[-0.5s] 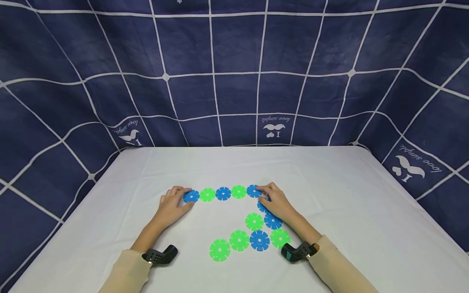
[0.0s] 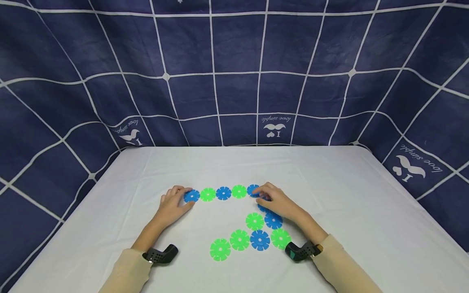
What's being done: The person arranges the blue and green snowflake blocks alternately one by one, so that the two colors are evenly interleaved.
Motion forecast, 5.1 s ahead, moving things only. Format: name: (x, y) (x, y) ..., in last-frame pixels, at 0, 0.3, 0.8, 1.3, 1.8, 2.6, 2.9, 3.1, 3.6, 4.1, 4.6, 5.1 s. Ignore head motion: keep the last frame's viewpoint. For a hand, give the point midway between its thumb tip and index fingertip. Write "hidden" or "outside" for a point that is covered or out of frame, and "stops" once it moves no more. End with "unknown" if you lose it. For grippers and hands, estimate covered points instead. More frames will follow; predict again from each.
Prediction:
green snowflake block: (254, 221) (254, 221) (255, 220) (256, 216) (268, 193) stops
right hand: (252, 199) (249, 215) (249, 223) (249, 214) (264, 189) (272, 189) (271, 190) (271, 190) (270, 191) (269, 192) (269, 190) (266, 201)

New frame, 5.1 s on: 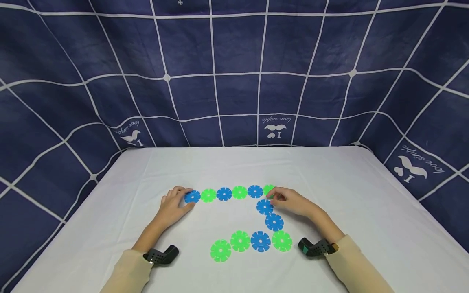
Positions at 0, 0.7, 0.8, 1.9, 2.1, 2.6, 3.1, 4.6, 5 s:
blue snowflake block: (265, 207) (265, 207) (265, 207) (272, 199) (280, 191) (289, 188) (287, 190) stops
right hand: (266, 202) (260, 208) (260, 209) (268, 197) (276, 189) (288, 185) (287, 188) (284, 191) (284, 186)

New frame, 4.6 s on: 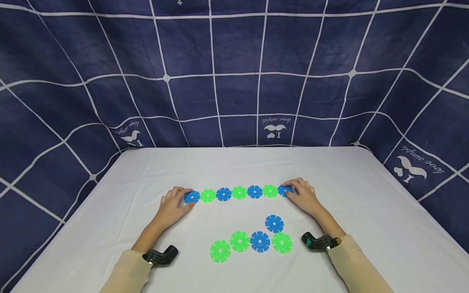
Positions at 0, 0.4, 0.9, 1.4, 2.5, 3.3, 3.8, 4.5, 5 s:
green snowflake block: (240, 242) (240, 242) (240, 242) (240, 242) (240, 238) (244, 229) (253, 215) (290, 185) (303, 186)
right hand: (283, 191) (283, 186) (258, 196) (234, 230) (233, 241) (235, 230) (246, 216) (286, 182) (302, 182)

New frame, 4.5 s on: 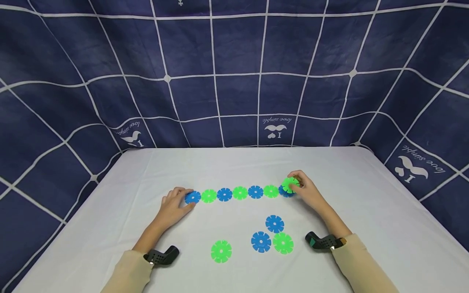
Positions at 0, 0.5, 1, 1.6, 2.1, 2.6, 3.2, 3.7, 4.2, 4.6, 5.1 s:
green snowflake block: (291, 186) (304, 186) (303, 189) stops
blue snowflake block: (275, 224) (275, 224) (275, 224) (275, 224) (275, 224) (275, 224) (275, 224) (275, 222) (275, 222) (278, 216) (291, 201)
right hand: (287, 182) (303, 182) (302, 185) (300, 187) (299, 188) (294, 187) (276, 218) (271, 224) (271, 225) (274, 218) (287, 199)

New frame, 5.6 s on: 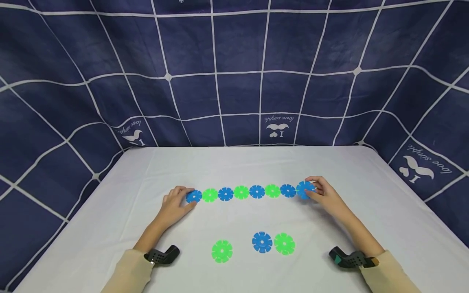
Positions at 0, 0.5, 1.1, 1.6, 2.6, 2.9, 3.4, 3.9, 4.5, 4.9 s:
blue snowflake block: (306, 190) (319, 184) (321, 187) stops
right hand: (306, 187) (320, 182) (325, 186) (324, 187) (320, 190) (320, 190) (314, 185) (284, 204) (279, 247) (282, 249)

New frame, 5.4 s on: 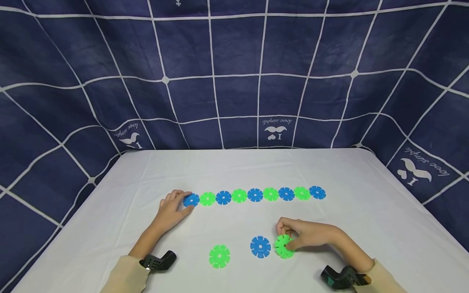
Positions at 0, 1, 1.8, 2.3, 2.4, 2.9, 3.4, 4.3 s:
green snowflake block: (285, 246) (306, 197) (337, 185) (336, 190) stops
right hand: (282, 247) (305, 196) (342, 184) (338, 190) (337, 191) (335, 191) (333, 192) (320, 182)

